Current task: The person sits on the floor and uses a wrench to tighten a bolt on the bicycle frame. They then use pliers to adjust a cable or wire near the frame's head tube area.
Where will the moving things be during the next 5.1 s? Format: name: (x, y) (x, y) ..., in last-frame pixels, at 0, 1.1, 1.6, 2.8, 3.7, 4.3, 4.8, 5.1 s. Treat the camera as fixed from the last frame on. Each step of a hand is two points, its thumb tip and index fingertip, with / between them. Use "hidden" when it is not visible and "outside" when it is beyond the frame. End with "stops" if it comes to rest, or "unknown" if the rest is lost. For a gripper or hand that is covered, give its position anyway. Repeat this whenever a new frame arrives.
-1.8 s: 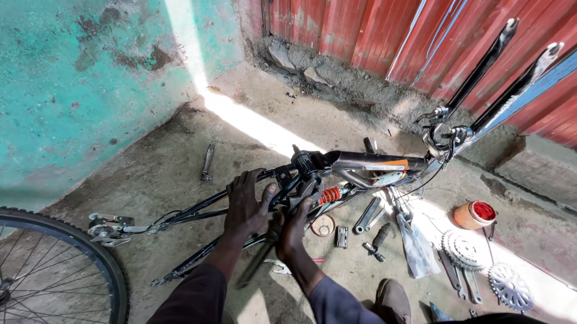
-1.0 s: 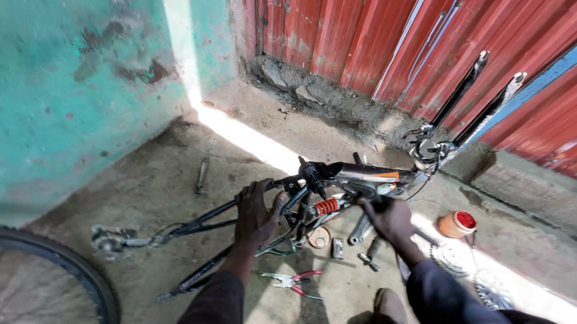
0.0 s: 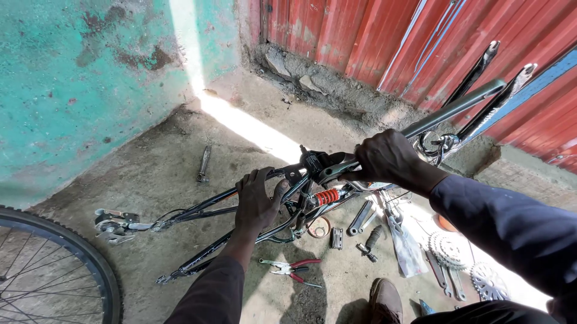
large adjustable wrench: (406, 135) (335, 207) (329, 202) (398, 174) (406, 140) (363, 187) (362, 188) (352, 193)
right hand: (345, 179)/(374, 157) (322, 191)/(325, 211) (320, 192)/(316, 211) (357, 183)/(358, 167) (354, 176)/(376, 167) (336, 187)/(356, 193) (338, 188)/(357, 196) (330, 191)/(348, 200)

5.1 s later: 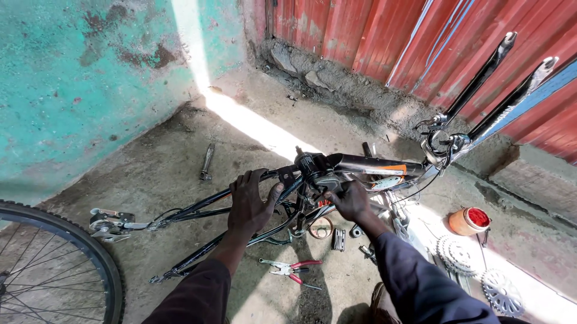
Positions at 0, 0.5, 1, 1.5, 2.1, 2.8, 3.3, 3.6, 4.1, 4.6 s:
large adjustable wrench: (350, 196) (350, 199) (340, 201) (376, 211) (426, 199) (381, 215) (382, 208) (368, 193) (277, 155) (292, 156)
left hand: (283, 186)/(268, 172) (280, 184)/(267, 172) (281, 187)/(267, 173) (283, 184)/(261, 167) (314, 182)/(318, 193) (312, 180)/(300, 200) (309, 210)/(284, 167) (341, 231)/(331, 234) (290, 175)/(279, 199) (294, 179)/(284, 200)
right hand: (326, 194)/(345, 203) (326, 191)/(345, 202) (319, 189)/(335, 205) (351, 203)/(364, 216) (455, 174)/(418, 195) (377, 178)/(370, 209) (409, 169)/(382, 191) (409, 173)/(370, 185) (306, 268)/(303, 260) (309, 290)/(309, 275)

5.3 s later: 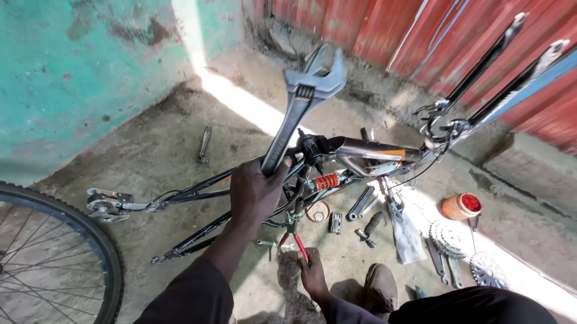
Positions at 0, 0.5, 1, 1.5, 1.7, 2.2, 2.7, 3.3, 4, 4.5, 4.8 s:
large adjustable wrench: (284, 140) (274, 150) (268, 149) (265, 152) stops
red-handled pliers: (292, 237) (307, 251) (368, 196) (354, 158) (344, 160) (338, 163) (333, 167) (311, 205) (321, 192) (300, 267) (293, 294)
left hand: (289, 162)/(272, 188) (279, 162)/(263, 178) (278, 160)/(268, 175) (270, 160)/(267, 179) (268, 162)/(268, 183) stops
right hand: (300, 253)/(299, 256) (309, 261)/(298, 263) (356, 207)/(353, 203) (346, 177)/(352, 174) (342, 176)/(349, 169) (344, 177)/(348, 165) (338, 172)/(344, 169) (314, 218)/(319, 207) (324, 200)/(329, 192) (314, 251)/(312, 235) (323, 161)/(308, 175)

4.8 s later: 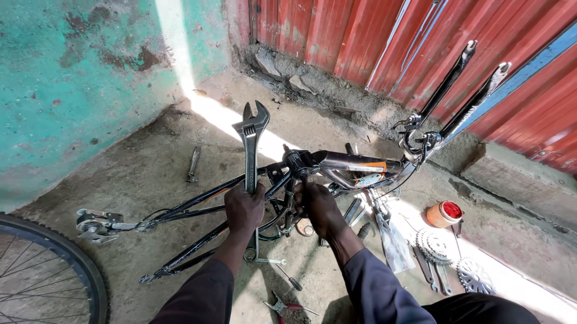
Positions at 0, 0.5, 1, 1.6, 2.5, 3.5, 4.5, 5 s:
large adjustable wrench: (251, 173) (252, 173) (255, 173) (314, 171) (325, 102) (312, 121) (305, 200) (318, 215)
left hand: (256, 183)/(257, 199) (257, 184)/(260, 198) (260, 181)/(260, 197) (311, 175)/(319, 184) (266, 167)/(260, 161) (264, 167)/(261, 164) (263, 172)/(266, 173) (263, 174)/(264, 174)
right hand: (307, 177)/(293, 191) (305, 180)/(298, 197) (295, 199)/(292, 215) (323, 205)/(303, 227) (322, 101)/(322, 97) (310, 128)/(317, 116) (297, 207)/(287, 215) (309, 222)/(305, 228)

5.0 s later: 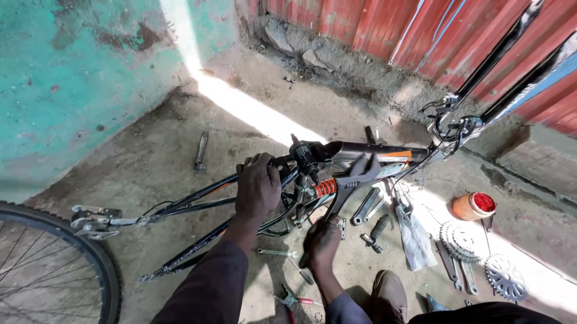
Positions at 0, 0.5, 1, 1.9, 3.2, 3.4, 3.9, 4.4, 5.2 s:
large adjustable wrench: (334, 212) (348, 207) (352, 212) (355, 207) (344, 262) (355, 263) (367, 216) (375, 214) (375, 214)
left hand: (271, 169)/(273, 168) (271, 168)/(273, 167) (271, 167)/(272, 167) (271, 167)/(273, 168) (273, 167)/(274, 169) (273, 165)/(279, 164) (266, 162)/(272, 162) (271, 158)/(266, 154) (294, 131)/(294, 143)
right hand: (322, 220)/(318, 226) (348, 221)/(339, 227) (354, 225)/(347, 234) (354, 225)/(346, 232) (340, 263)/(332, 273) (349, 263)/(341, 272) (365, 208)/(368, 212) (307, 179)/(318, 185) (315, 177)/(308, 192)

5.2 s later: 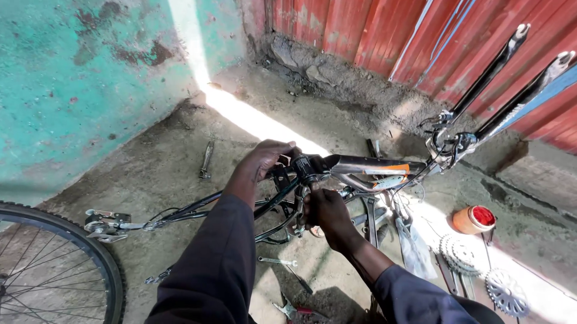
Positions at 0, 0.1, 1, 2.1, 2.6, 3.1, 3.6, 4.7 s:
right hand: (313, 187)/(305, 201) (312, 184)/(307, 205) (319, 179)/(307, 198) (312, 184)/(311, 205) (306, 190)/(319, 212) (306, 187)/(310, 219) (313, 187)/(311, 210) (314, 208)/(291, 234)

